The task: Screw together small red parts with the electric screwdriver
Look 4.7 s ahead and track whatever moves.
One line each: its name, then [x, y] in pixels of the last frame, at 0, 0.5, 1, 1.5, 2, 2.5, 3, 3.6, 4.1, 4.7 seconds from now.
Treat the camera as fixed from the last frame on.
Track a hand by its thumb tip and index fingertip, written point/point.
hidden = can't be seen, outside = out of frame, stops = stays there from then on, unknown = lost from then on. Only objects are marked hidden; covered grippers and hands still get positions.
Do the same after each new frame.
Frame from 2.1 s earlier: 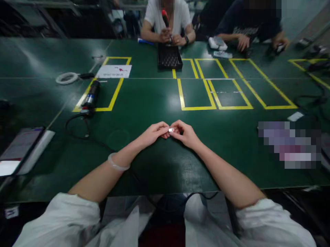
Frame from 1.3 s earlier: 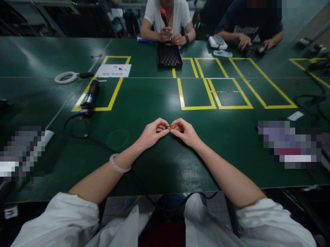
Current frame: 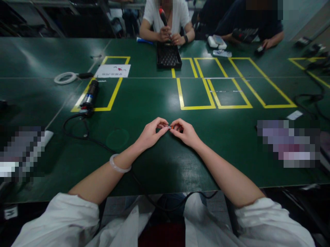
black and blue corded electric screwdriver: [90, 96] [90, 96] [91, 96] [111, 99] [159, 111] [171, 115] [171, 115] [163, 112] [109, 100] [88, 94]
small red part with metal tab: [169, 128] [169, 129] [168, 130] [167, 130] [168, 128] [168, 132] [168, 131] [156, 128] [106, 113] [90, 107]
left hand: [168, 128]/[168, 125] [120, 107]/[113, 97] [96, 112]/[87, 109] [119, 115]/[108, 109] [159, 130]/[155, 115] [165, 135]/[164, 121] [169, 134]/[165, 120] [158, 130]/[154, 116] [112, 114]/[102, 107] [95, 109]/[84, 104]

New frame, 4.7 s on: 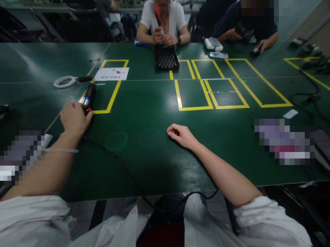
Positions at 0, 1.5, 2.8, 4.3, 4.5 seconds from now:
black and blue corded electric screwdriver: [87, 97] [86, 101] [86, 101] [93, 100] [107, 103]
small red part with metal tab: [89, 110] [165, 132] [166, 132] [163, 132] [162, 132]
left hand: [94, 111]/[84, 107] [165, 129]/[165, 133] [166, 135]/[164, 130] [98, 116]/[91, 110] [115, 119]/[108, 111]

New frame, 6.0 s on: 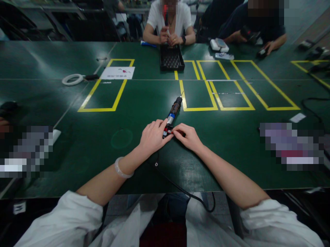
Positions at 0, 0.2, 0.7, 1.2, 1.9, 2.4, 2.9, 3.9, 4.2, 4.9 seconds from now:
black and blue corded electric screwdriver: [172, 116] [173, 116] [161, 110] [107, 97] [95, 94] [91, 96] stops
small red part with metal tab: [170, 132] [170, 131] [154, 125] [105, 110] [96, 106] [138, 113] [168, 136] [169, 132] stops
left hand: [172, 134]/[167, 120] [171, 133]/[167, 119] [156, 127]/[153, 113] [110, 110]/[101, 103] [101, 107]/[92, 104] [136, 109]/[138, 110] [169, 133]/[172, 124] [171, 135]/[169, 133] stops
right hand: [174, 132]/[172, 134] [175, 132]/[172, 133] [175, 133]/[174, 135] [174, 134]/[173, 136] [174, 134]/[173, 136] [173, 133]/[172, 135] [169, 138]/[168, 135] [170, 135]/[171, 131] [170, 134]/[172, 133] [171, 137]/[171, 133]

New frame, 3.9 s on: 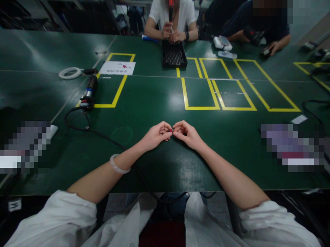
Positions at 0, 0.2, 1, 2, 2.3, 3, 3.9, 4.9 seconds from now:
black and blue corded electric screwdriver: [90, 91] [90, 91] [90, 91] [90, 91] [92, 90] hidden [176, 114] [180, 112]
left hand: [174, 134]/[171, 131] [174, 135]/[172, 131] [173, 134]/[172, 131] [117, 106]/[103, 90] [98, 106]/[87, 101] unknown

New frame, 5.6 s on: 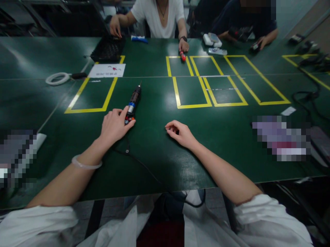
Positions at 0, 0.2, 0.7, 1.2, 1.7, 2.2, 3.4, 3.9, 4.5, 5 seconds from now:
black and blue corded electric screwdriver: [133, 104] [107, 99] [82, 94] [78, 96] [78, 96] [78, 96] [78, 96] [78, 96] [78, 96] [87, 97]
small red part with metal tab: [131, 119] [106, 112] [83, 107] [105, 102] [164, 132] [163, 131] stops
left hand: [135, 120]/[128, 108] [112, 113]/[102, 104] [88, 107]/[74, 101] [108, 105]/[107, 103] [163, 130]/[167, 121] [161, 128]/[162, 132] [164, 134]/[162, 131] [164, 133]/[162, 130] [97, 108]/[79, 99] [99, 114]/[90, 108]
right hand: [168, 131]/[166, 129] [167, 131]/[165, 130] [166, 132]/[164, 130] [165, 132]/[163, 131] [163, 136]/[164, 132] stops

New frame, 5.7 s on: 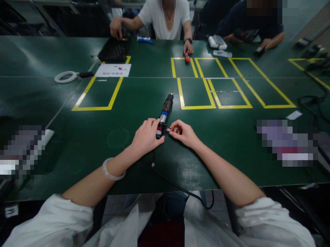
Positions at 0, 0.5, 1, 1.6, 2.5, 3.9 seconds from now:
black and blue corded electric screwdriver: [165, 115] [167, 117] [169, 116] [162, 112] [94, 93] [91, 95]
small red part with metal tab: [168, 130] [166, 132] [167, 132] [156, 128] [93, 105] [167, 132]
left hand: [162, 135]/[160, 121] [164, 137]/[162, 123] [167, 136]/[163, 122] [158, 131]/[153, 117] [99, 106]/[87, 100] [167, 127]/[167, 131]

